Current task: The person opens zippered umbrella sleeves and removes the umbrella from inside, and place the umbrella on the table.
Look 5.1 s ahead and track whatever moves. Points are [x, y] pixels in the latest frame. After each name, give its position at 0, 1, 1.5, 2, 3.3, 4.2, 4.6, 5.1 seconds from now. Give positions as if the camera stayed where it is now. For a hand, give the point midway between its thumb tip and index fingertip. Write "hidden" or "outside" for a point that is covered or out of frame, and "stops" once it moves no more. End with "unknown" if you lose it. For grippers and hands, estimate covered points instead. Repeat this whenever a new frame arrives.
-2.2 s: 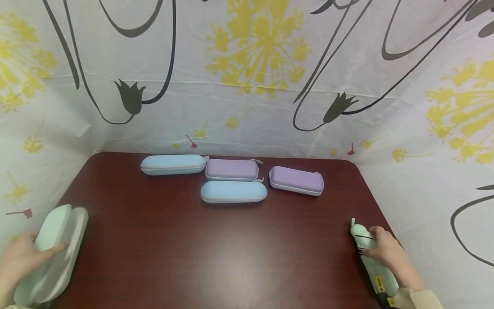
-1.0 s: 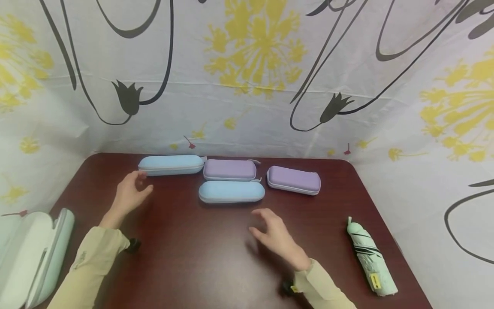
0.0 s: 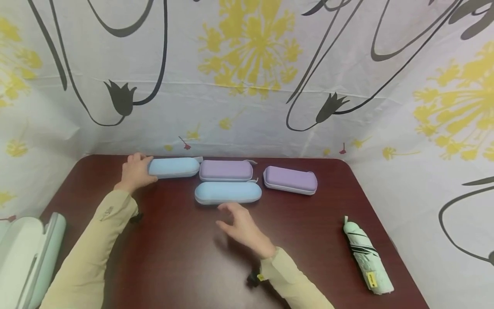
light blue zippered umbrella case: [168, 167] [164, 179] [155, 204] [163, 224] [192, 243] [191, 244] [193, 242] [195, 242]
left hand: [157, 167] [149, 182] [138, 207] [145, 226] [169, 242] [170, 243] [172, 244] [174, 245]
right hand: [221, 215] [202, 197] [199, 206] [199, 221] [228, 236] [228, 228] [242, 232] [245, 246]

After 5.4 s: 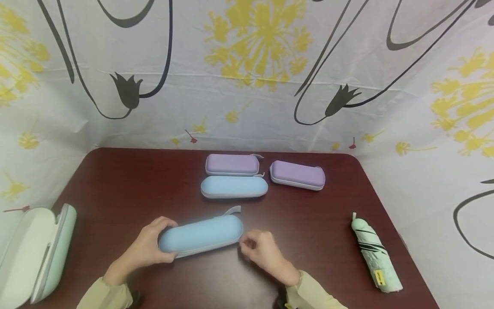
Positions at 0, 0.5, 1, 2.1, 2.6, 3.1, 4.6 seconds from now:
light blue zippered umbrella case: [201, 236] [205, 242] [207, 245] [212, 252] [213, 253] [213, 253] [228, 248]
left hand: [181, 241] [188, 254] [194, 262] [206, 266] [204, 246] [222, 220] [216, 231]
right hand: [246, 244] [239, 246] [228, 253] [224, 269] [227, 269] [227, 268] [267, 269]

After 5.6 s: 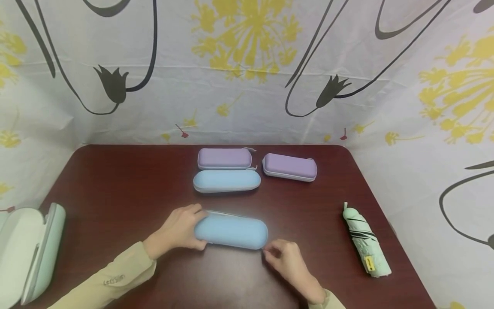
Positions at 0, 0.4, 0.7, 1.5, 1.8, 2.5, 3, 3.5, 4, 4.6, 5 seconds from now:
light blue zippered umbrella case: [230, 231] [230, 229] [230, 229] [230, 229] [226, 230] [230, 242] [227, 245] [224, 245] [222, 245] [215, 245] [219, 244]
left hand: [212, 229] [212, 228] [212, 228] [211, 228] [208, 229] [218, 215] [228, 212] [224, 228] [224, 238] [215, 238] [220, 240]
right hand: [269, 253] [256, 253] [241, 253] [224, 249] [250, 221] [256, 261] [245, 265] [244, 249] [240, 249] [235, 226] [235, 229]

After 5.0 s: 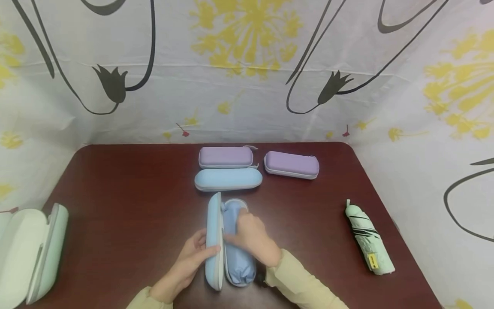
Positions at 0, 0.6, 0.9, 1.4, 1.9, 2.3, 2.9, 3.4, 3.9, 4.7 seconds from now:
light blue zippered umbrella case: [221, 243] [220, 244] [221, 243] [210, 244] [151, 242] [112, 233] [92, 230] [88, 229] [76, 232] [76, 232]
blue folded umbrella: [239, 245] [241, 243] [244, 239] [262, 234] [323, 236] [345, 243] [359, 242] stops
mint green folded umbrella with black stripes: [370, 239] [370, 239] [370, 239] [370, 239] [370, 239] [370, 239] [383, 232] [386, 235] stops
left hand: [222, 239] [221, 239] [221, 239] [201, 240] [142, 238] [106, 227] [93, 230] [86, 225] [127, 202] [205, 177]
right hand: [237, 227] [241, 223] [244, 219] [265, 216] [327, 219] [350, 224] [362, 222] [359, 222] [318, 205] [263, 178]

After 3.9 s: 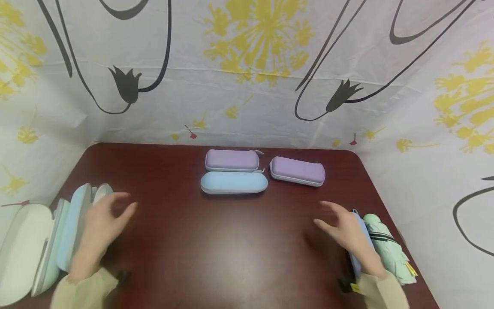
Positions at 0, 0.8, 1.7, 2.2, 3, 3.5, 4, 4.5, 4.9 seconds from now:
light blue zippered umbrella case: [234, 182] [234, 183] [231, 191] [226, 203] stops
left hand: [135, 200] [211, 179] [207, 187] [205, 197] [211, 204] stops
right hand: [323, 212] [268, 182] [261, 190] [259, 200] [253, 192] [256, 195] [262, 195] [271, 202] [270, 210]

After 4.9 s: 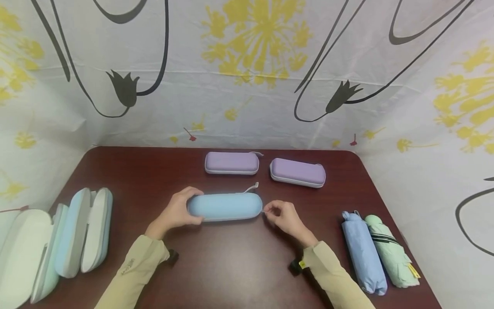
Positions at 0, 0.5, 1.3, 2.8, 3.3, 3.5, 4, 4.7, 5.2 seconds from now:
light blue zippered umbrella case: [225, 207] [224, 206] [224, 206] [223, 216] [225, 220] [224, 220] [224, 221] [224, 224] [228, 227]
left hand: [208, 207] [208, 208] [209, 213] [215, 231] [221, 233] [215, 210] [229, 197] [227, 201] [227, 204]
right hand: [270, 213] [266, 217] [247, 217] [242, 224] [245, 223] [245, 223] [245, 223] [246, 224] [250, 225]

